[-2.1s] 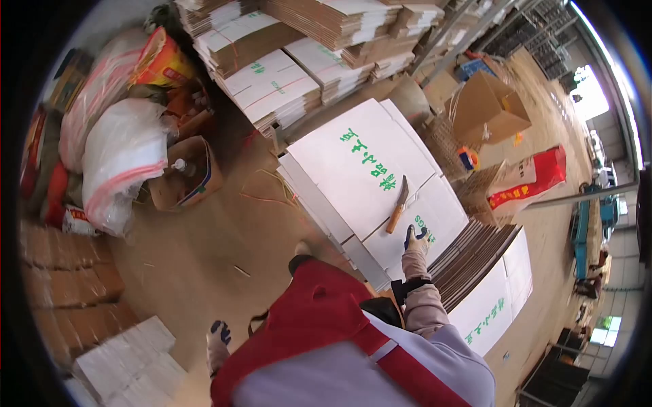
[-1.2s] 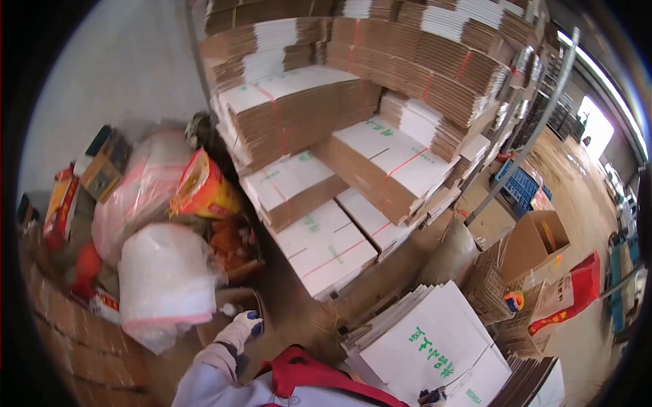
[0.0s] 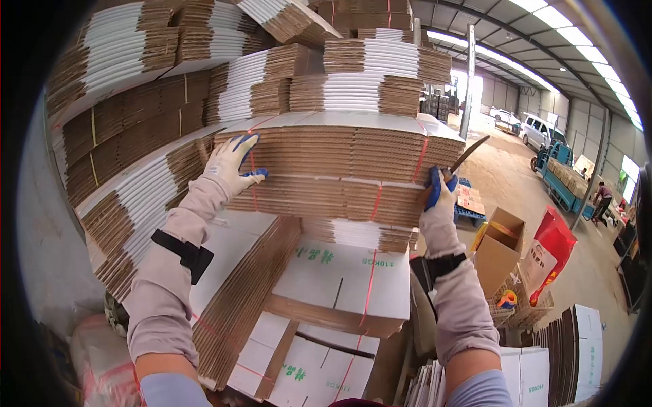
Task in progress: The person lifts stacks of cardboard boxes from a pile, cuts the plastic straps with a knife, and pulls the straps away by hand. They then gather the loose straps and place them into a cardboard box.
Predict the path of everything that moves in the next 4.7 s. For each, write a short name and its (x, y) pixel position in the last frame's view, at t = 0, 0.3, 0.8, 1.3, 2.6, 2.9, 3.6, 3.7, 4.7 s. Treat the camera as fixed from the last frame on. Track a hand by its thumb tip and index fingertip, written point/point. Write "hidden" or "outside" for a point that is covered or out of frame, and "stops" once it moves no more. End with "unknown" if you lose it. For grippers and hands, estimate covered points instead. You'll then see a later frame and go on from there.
curved knife with wooden handle: (455, 166) (473, 172) (468, 75) (485, 77) hidden hidden hidden hidden outside
bundle of flattened white cardboard boxes: (385, 59) (385, 59) (389, 59) (394, 52) (385, 268) (393, 355) (533, 381) (541, 376) (501, 391)
left hand: (261, 176)/(255, 137) (299, 108)/(298, 76) (340, 35)/(324, 45) (323, 29)/(321, 39) (294, 333)/(317, 318) outside/(313, 406) outside (483, 405)/(487, 399) outside
right hand: (436, 169)/(438, 167) (460, 172)/(455, 172) (459, 74)/(455, 71) (477, 81)/(473, 77) (499, 302)/(488, 300) outside/(476, 400) outside outside outside

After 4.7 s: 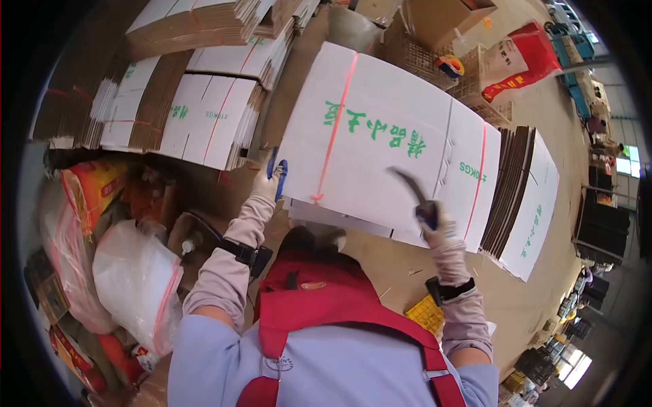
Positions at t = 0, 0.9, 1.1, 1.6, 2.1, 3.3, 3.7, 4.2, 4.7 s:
curved knife with wooden handle: (418, 195) (351, 204) (340, 235) hidden hidden (452, 207) (369, 221) (445, 198) hidden
bundle of flattened white cardboard boxes: (392, 148) (379, 150) (384, 149) (426, 154) (479, 195) (416, 163) (406, 181) (415, 175) (385, 50)
left hand: (283, 168)/(276, 150) (279, 165)/(279, 151) (280, 160)/(277, 145) (278, 136)/(281, 135) (332, 189)/(332, 181) (309, 150)/(292, 131) (301, 200)/(291, 182) (303, 203)/(291, 185) (310, 255)/(311, 234)
right hand: (420, 218)/(428, 207) (358, 215)/(364, 212) (364, 226)/(358, 222) (495, 204)/(491, 203) (616, 264)/(609, 263) (461, 231)/(465, 220) (381, 240)/(390, 225) (445, 228)/(434, 227) (485, 223)/(483, 218)

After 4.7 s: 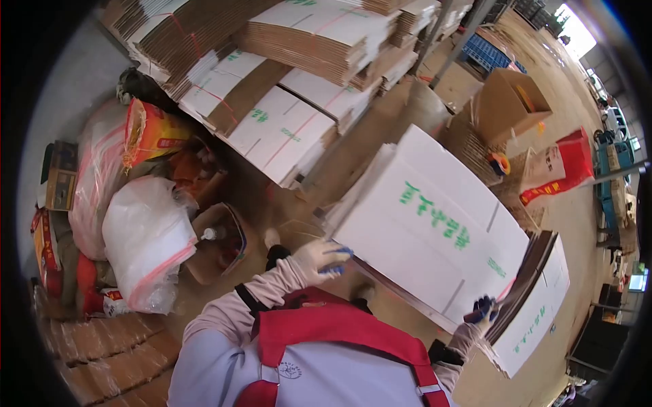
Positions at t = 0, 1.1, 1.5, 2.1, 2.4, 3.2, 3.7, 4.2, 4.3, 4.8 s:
curved knife with wooden handle: hidden hidden hidden hidden hidden hidden hidden (552, 328) (540, 314) (464, 298)
bundle of flattened white cardboard boxes: hidden outside outside outside outside (310, 13) (572, 70) (472, 227) (477, 234) (457, 238)
left hand: (338, 273)/(347, 256) (156, 30)/(154, 13) outside outside outside (166, 16)/(179, 14) outside (396, 189)/(396, 158) (388, 199)/(393, 166) (375, 218)/(374, 188)
right hand: (491, 303)/(490, 299) outside unknown

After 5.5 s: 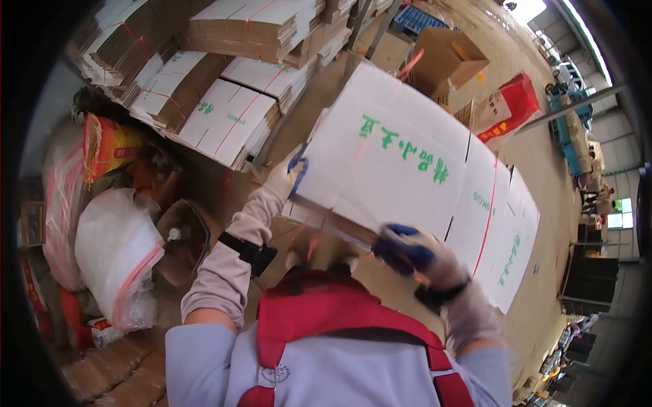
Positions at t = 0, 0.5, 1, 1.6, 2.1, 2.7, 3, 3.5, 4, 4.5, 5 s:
curved knife with wooden handle: (379, 230) (516, 212) (507, 182) (535, 162) (509, 156) (440, 148) (373, 33) outside outside hidden hidden
left hand: (303, 164)/(304, 148) (375, 164)/(382, 131) (485, 208)/(492, 188) (487, 209)/(491, 187) (472, 253)/(484, 236) (240, 200)/(239, 174) (144, 115)/(144, 96) unknown
right hand: (389, 230)/(384, 235) (512, 227)/(519, 221) (514, 197)/(515, 183) (532, 171)/(532, 165) (514, 210)/(516, 194) (431, 165)/(431, 151) (366, 46)/(362, 46) outside outside outside outside

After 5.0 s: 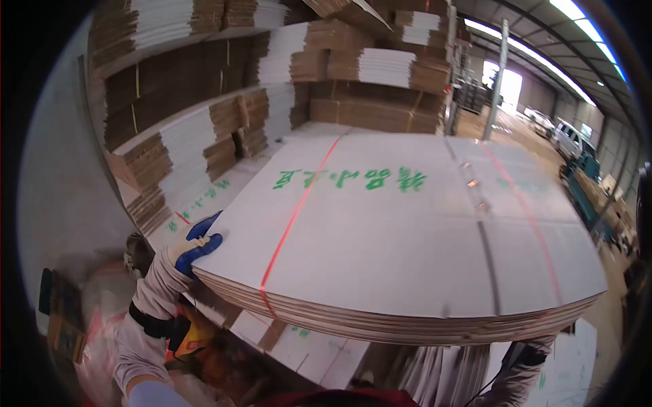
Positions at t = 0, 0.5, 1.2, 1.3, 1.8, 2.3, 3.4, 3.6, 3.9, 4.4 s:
curved knife with wooden handle: hidden hidden hidden hidden hidden outside hidden (594, 360) (587, 341) hidden
bundle of flattened white cardboard boxes: (397, 229) (604, 340) (531, 374) (527, 371) (523, 368) (527, 368) (522, 361) (530, 373) stops
left hand: (219, 239)/(231, 219) (425, 369)/(443, 337) (400, 394)/(400, 368) (435, 367)/(429, 344) (490, 378)/(483, 371) outside/(489, 402) (489, 406)/(484, 397) outside/(578, 391) (576, 396)/(583, 378) (573, 399)/(578, 381)

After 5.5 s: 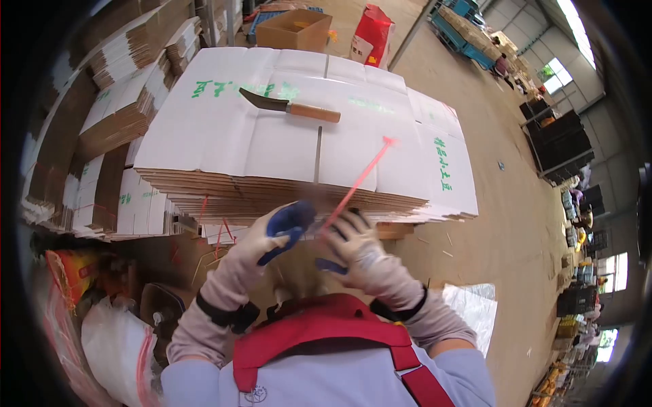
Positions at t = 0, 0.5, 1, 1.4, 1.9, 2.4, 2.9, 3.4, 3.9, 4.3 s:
bunch of red plastic straps: (354, 188) (273, 312) (223, 387) (141, 360) (184, 315) (166, 355) (234, 284) (177, 337) (218, 265) (226, 285)
left hand: (296, 232)/(303, 206) (207, 297)/(229, 277) outside (184, 274)/(187, 261) (165, 323)/(176, 316) (152, 314)/(151, 304) (232, 280)/(240, 272) (138, 382)/(138, 379) (213, 257)/(218, 249) (228, 284)/(232, 275)
right hand: (326, 261)/(325, 231) (342, 295)/(327, 287) (222, 288)/(217, 268) (213, 263)/(215, 267) (226, 289)/(222, 279) (239, 236)/(243, 231) (249, 276)/(247, 273) (241, 336)/(240, 327) (232, 259)/(232, 262) (233, 279)/(229, 272)

